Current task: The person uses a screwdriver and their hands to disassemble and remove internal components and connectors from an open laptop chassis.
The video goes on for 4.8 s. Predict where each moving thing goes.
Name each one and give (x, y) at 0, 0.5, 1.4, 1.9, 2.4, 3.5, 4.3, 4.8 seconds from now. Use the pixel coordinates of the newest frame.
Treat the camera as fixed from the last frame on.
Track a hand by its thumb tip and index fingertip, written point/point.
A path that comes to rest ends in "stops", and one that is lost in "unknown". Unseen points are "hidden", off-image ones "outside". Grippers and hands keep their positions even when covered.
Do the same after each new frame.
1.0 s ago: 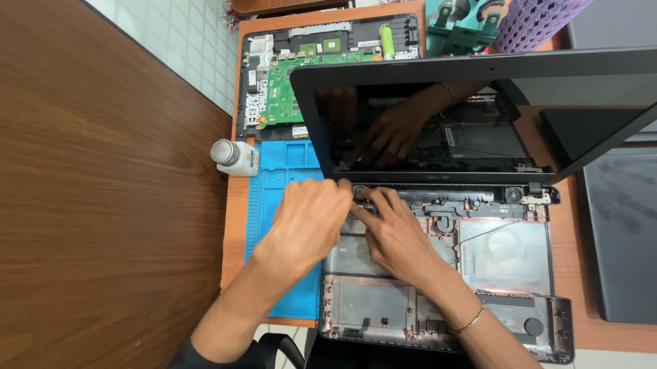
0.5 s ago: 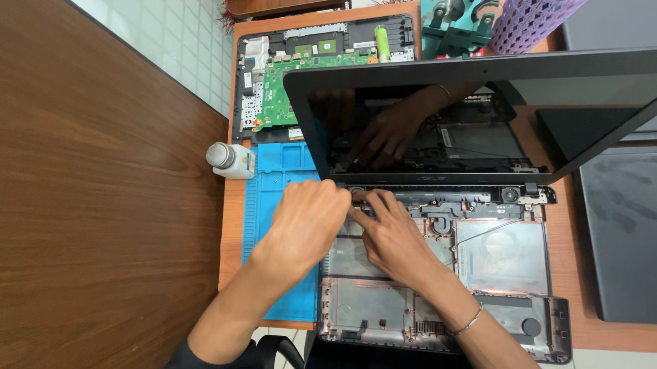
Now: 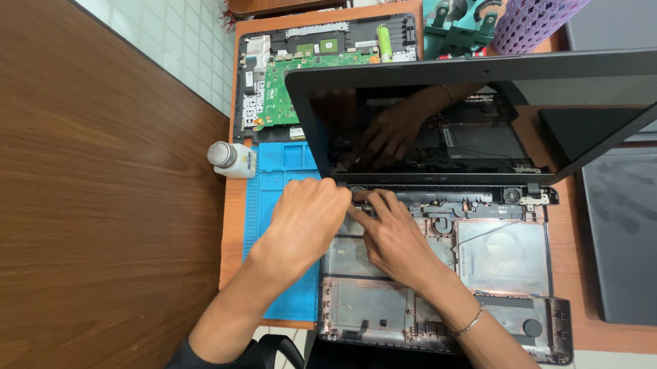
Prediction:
left hand: (333, 208)/(331, 210) (330, 209)/(331, 211) (326, 210)/(333, 204) (326, 214)/(331, 218) (323, 216)/(328, 219) (323, 218)/(331, 205) (322, 215)/(330, 203) (313, 212)/(316, 212)

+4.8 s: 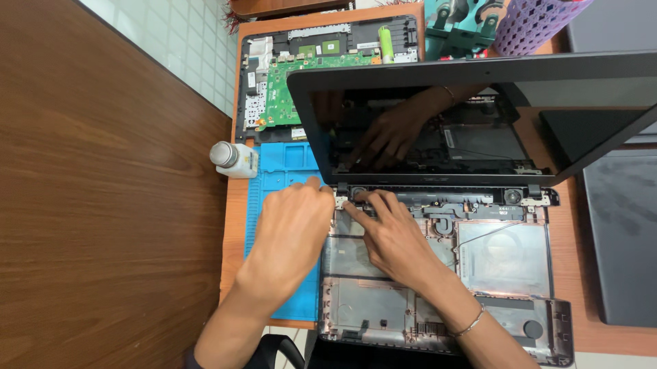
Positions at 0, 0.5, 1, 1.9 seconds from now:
small green-handled screwdriver: hidden (290, 215) (286, 222) (279, 233)
left hand: (314, 211)/(317, 211) (283, 218)/(280, 212) (286, 236)/(302, 209) (283, 231)/(282, 223)

